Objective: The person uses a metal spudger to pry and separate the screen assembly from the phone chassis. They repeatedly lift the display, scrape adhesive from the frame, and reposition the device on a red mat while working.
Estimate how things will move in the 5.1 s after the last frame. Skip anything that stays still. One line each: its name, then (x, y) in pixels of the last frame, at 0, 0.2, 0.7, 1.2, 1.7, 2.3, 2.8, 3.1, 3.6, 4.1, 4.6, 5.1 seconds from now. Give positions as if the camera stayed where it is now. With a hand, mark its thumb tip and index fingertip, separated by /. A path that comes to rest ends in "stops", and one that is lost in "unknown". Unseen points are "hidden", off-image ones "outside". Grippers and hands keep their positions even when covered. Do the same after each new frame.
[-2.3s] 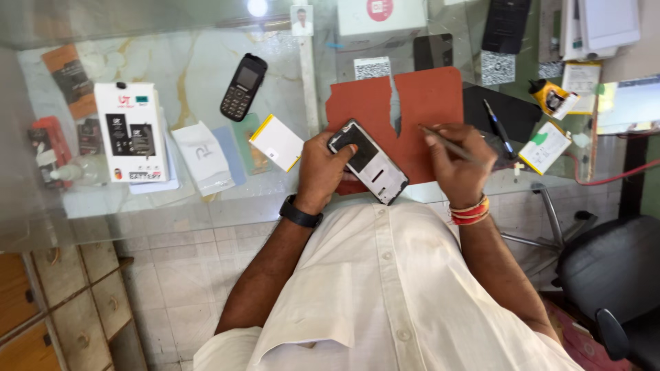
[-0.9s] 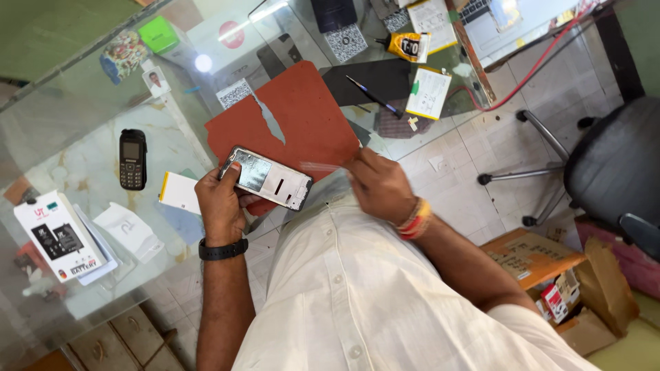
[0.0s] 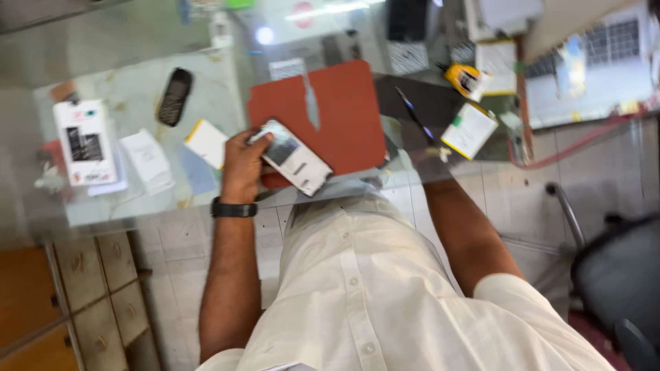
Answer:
smartphone chassis: (292, 158) (304, 155) (321, 146) (333, 149) (332, 136) (278, 88) (305, 115) (330, 105) (340, 153) (331, 154) (334, 160) (333, 154)
thin metal spudger: hidden hidden hidden (434, 210) (438, 222) (409, 171) (392, 156) (383, 148) (372, 138) (372, 130) (368, 115) (359, 108)
left hand: (271, 134)/(273, 132) (280, 127)/(283, 128) (300, 121)/(302, 124) (310, 123)/(314, 127) (314, 123)/(311, 126) (277, 131)/(274, 127) (286, 124)/(260, 85) (293, 123)/(306, 103) (310, 121)/(323, 105) (309, 131)/(320, 120) (323, 131)/(323, 128) (327, 124)/(326, 121)
right hand: (395, 118)/(398, 108) (381, 117)/(384, 108) (377, 114)/(388, 109) (429, 208)/(436, 199) (441, 228)/(436, 219) (404, 158)/(398, 163) (323, 153)/(309, 146) (305, 146)/(296, 135) (343, 137)/(351, 126) (340, 130)/(343, 122) (333, 124)/(343, 125) (328, 117)/(330, 116)

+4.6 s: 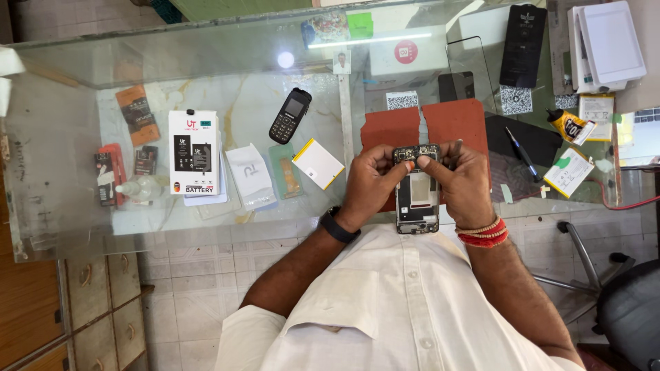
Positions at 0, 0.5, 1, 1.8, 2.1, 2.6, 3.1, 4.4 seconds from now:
smartphone chassis: (417, 190) (414, 184) (408, 173) (405, 160) (398, 174) (396, 181) stops
thin metal spudger: (457, 154) (451, 148) (450, 156) (447, 166) (446, 171) (446, 153) (418, 155) (413, 166)
left hand: (409, 164)/(406, 161) (409, 158)/(406, 154) (401, 147)/(397, 141) (403, 148)/(393, 138) (366, 142)/(384, 134) (368, 140)/(410, 143) (369, 137)/(402, 142) (372, 141)/(400, 145)
right hand: (422, 159)/(430, 160) (419, 152)/(420, 152) (425, 164)/(422, 157) (410, 177)/(413, 169) (436, 169)/(434, 162) (438, 152)/(436, 145) (402, 150)/(409, 148) (399, 154)/(408, 158)

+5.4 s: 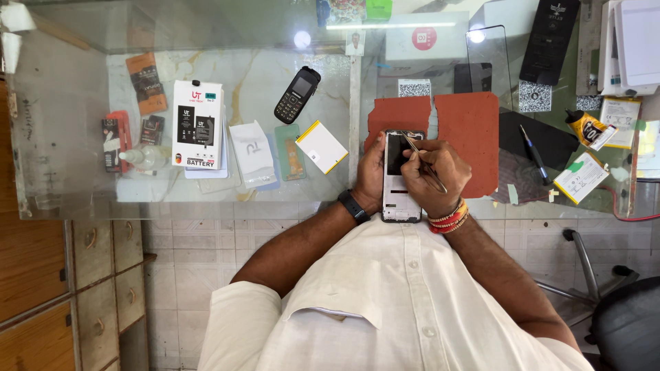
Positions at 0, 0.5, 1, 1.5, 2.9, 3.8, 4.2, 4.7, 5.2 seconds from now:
thin metal spudger: (425, 163) (424, 163) (424, 165) (421, 167) (419, 167) (453, 137) hidden hidden hidden
left hand: (379, 132)/(409, 139) (380, 132)/(406, 138) (381, 135)/(406, 140) (384, 137)/(407, 142) (384, 136)/(401, 144) (394, 138)/(427, 144) (398, 144)/(422, 146) (404, 146)/(418, 144) (406, 147)/(410, 144)
right hand: (414, 149)/(422, 155) (411, 149)/(422, 157) (411, 151)/(422, 158) (409, 151)/(420, 158) (408, 153)/(417, 159) (434, 137)/(433, 126) (419, 144)/(415, 134) (422, 142)/(422, 125) (417, 143)/(418, 130)

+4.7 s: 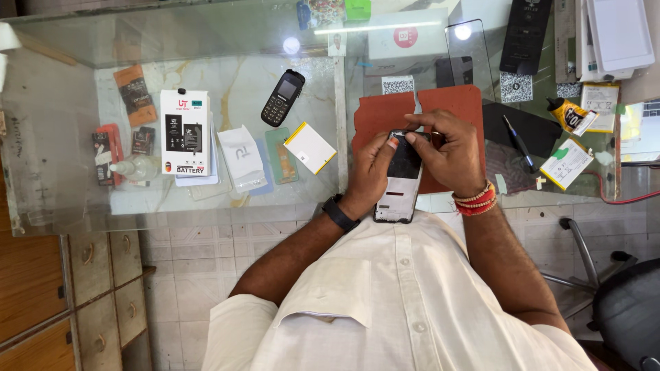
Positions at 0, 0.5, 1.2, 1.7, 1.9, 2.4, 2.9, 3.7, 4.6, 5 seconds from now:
smartphone chassis: (400, 176) (398, 178) (405, 177) (400, 184) (400, 185) stops
thin metal spudger: hidden hidden (454, 130) (460, 134) (440, 142) (428, 168) (424, 166) (420, 173) stops
left hand: (392, 143)/(406, 140) (394, 143)/(398, 140) (397, 146)/(385, 116) (393, 152)/(390, 135) (396, 151)/(393, 134) (394, 154)/(392, 136) stops
right hand: (408, 138)/(407, 121) (404, 139)/(404, 126) (440, 109)/(440, 120) (460, 126)/(444, 130) (430, 142)/(433, 138) (410, 157)/(413, 150) (403, 154)/(406, 150) (401, 156)/(407, 156) (406, 158)/(413, 158) (400, 156)/(406, 157)

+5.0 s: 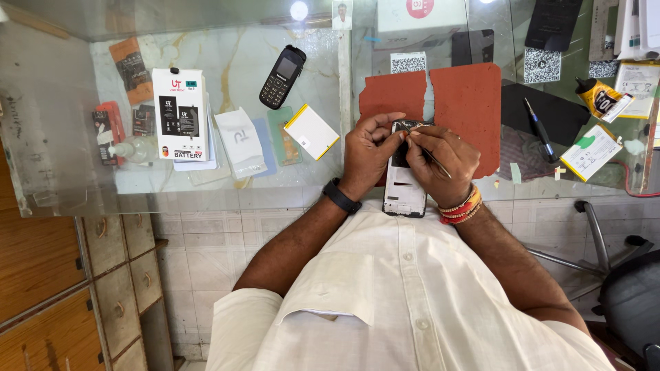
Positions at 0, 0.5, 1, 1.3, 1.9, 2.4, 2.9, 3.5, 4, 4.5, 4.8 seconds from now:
thin metal spudger: (431, 157) (432, 156) (429, 154) (432, 155) (430, 150) (433, 151) (436, 140) (455, 119) (447, 120) (446, 123) (446, 126)
right hand: (410, 135)/(416, 136) (413, 135)/(421, 137) (409, 135)/(416, 137) (412, 134)/(422, 136) (412, 133)/(421, 135) (415, 134)/(425, 135) (414, 129)/(421, 130) (437, 109)/(442, 113) (426, 113)/(430, 116) (427, 114)/(432, 119) (430, 115)/(434, 122)

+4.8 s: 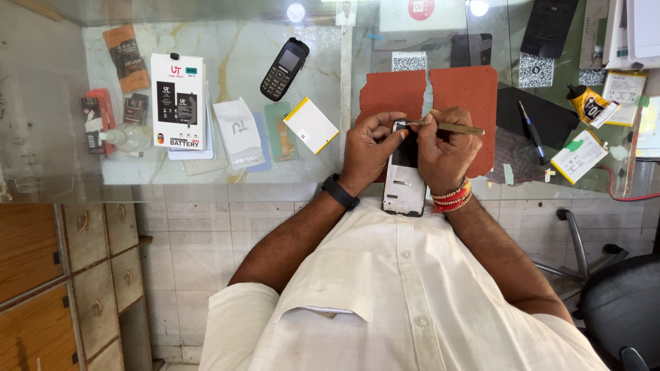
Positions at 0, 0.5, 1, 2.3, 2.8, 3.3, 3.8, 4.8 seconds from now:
thin metal spudger: (444, 127) (443, 129) (443, 131) (423, 127) (478, 93) (448, 145) (438, 161) (432, 165)
right hand: (429, 115)/(433, 122) (429, 116)/(431, 120) (431, 116)/(433, 121) (418, 111)/(423, 105) (467, 98)/(462, 100) (427, 136)/(436, 131) (421, 142)/(430, 144) (416, 144)/(424, 146)

